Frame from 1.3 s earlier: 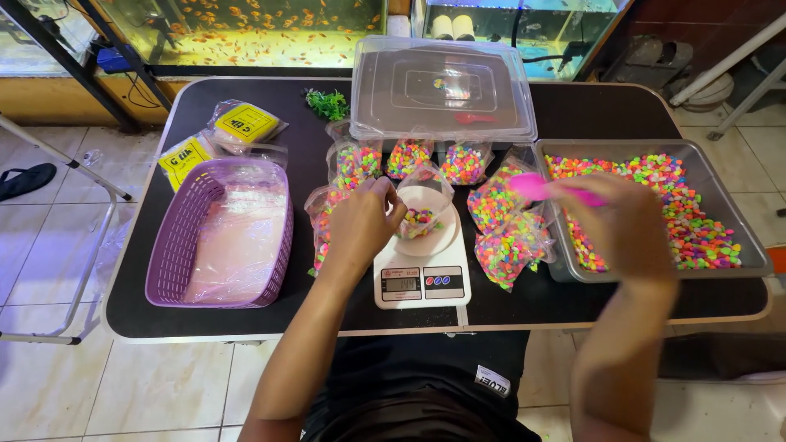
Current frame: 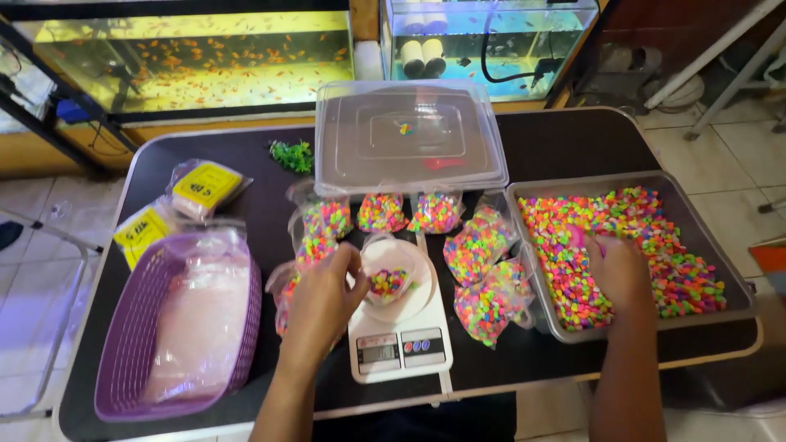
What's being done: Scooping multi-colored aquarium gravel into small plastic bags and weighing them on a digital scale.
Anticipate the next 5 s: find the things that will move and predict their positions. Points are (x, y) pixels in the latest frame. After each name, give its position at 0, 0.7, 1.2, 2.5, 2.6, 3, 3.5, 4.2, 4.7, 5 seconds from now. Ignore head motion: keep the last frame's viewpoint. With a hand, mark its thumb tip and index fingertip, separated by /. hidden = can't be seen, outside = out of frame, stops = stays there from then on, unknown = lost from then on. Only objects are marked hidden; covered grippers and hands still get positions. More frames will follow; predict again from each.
pink plastic scoop: (582, 239) (576, 238) (573, 225) (593, 210) (592, 211) (576, 215) (577, 216) (580, 210) (581, 194) (500, 201)
small clear bag partly filled with gravel: (388, 276) (386, 280) (384, 271) (392, 224) stops
left hand: (361, 280)/(355, 276) (361, 292)/(357, 263) (361, 284)/(351, 258) (365, 223)/(360, 196) (366, 221)/(361, 196) (360, 221)/(361, 194) (361, 220)/(360, 192) (363, 222)/(362, 195) (366, 218)/(363, 193) (364, 218)/(365, 185)
right hand: (588, 241)/(585, 265) (587, 237)/(590, 241) (582, 221)/(586, 227) (598, 205)/(599, 228) (597, 205)/(598, 227) (582, 219)/(580, 223) (585, 220)/(581, 224) (595, 215)/(588, 227) (598, 197)/(589, 215) (515, 199)/(506, 202)

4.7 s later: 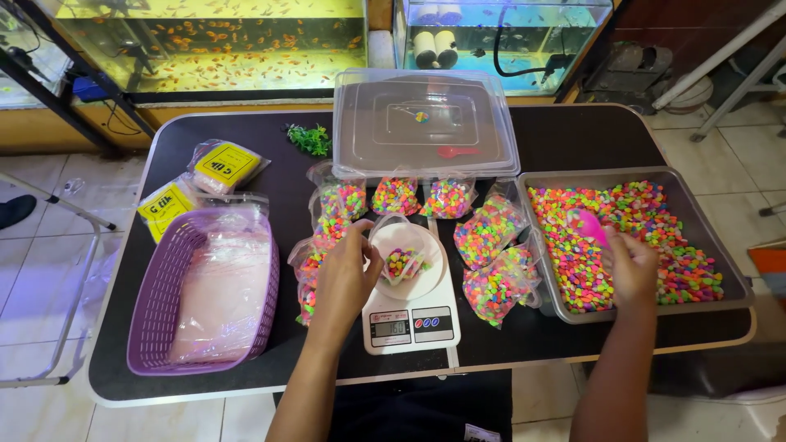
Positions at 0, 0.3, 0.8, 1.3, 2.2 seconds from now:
pink plastic scoop: (592, 228) (511, 238) (423, 246) (420, 247) (638, 288)
left hand: (375, 254)/(372, 229) (373, 254)/(374, 222) (377, 253)/(380, 221) (378, 255)/(382, 224) (372, 304)/(369, 311)
right hand: (609, 232)/(600, 250) (526, 237)/(517, 240) (436, 243)/(436, 260) (430, 258)/(435, 258) (646, 288)/(665, 298)

